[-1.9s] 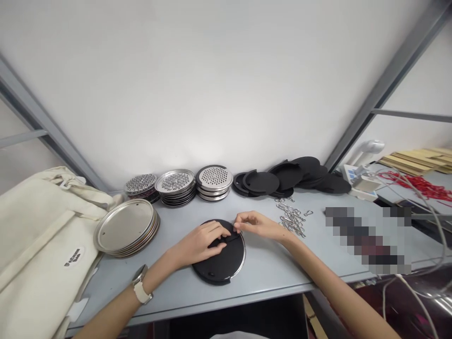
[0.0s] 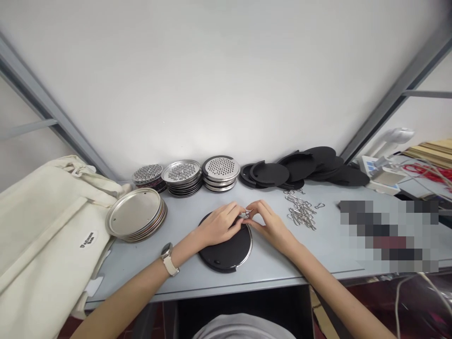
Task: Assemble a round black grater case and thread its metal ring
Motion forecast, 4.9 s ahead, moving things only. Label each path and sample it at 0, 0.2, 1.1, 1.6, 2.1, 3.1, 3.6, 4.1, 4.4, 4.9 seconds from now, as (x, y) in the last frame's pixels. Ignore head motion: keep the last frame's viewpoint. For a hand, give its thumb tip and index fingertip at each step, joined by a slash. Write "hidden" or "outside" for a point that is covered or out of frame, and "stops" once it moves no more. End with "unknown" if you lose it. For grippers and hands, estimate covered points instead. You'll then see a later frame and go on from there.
right hand: (246, 220)/(246, 212) (247, 220)/(245, 216) (249, 219)/(245, 217) (246, 226)/(242, 220) (248, 219)/(249, 226) (248, 224)/(249, 232) stops

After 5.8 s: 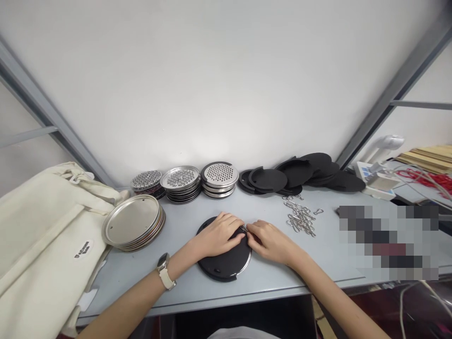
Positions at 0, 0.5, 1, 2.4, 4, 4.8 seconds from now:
left hand: (244, 236)/(247, 229) (244, 236)/(246, 229) (244, 236)/(245, 230) (245, 236)/(243, 231) (234, 247)/(240, 228) (241, 235)/(248, 231)

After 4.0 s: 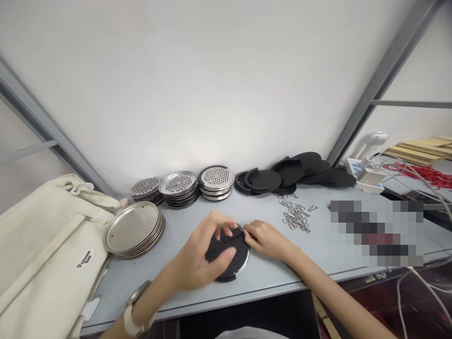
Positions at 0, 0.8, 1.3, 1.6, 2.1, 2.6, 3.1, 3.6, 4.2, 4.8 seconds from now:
left hand: (229, 246)/(235, 227) (238, 235)/(245, 231) (239, 236)/(243, 233) (239, 236)/(244, 232) (239, 236)/(244, 232) (240, 236)/(242, 227) (241, 236)/(241, 229) stops

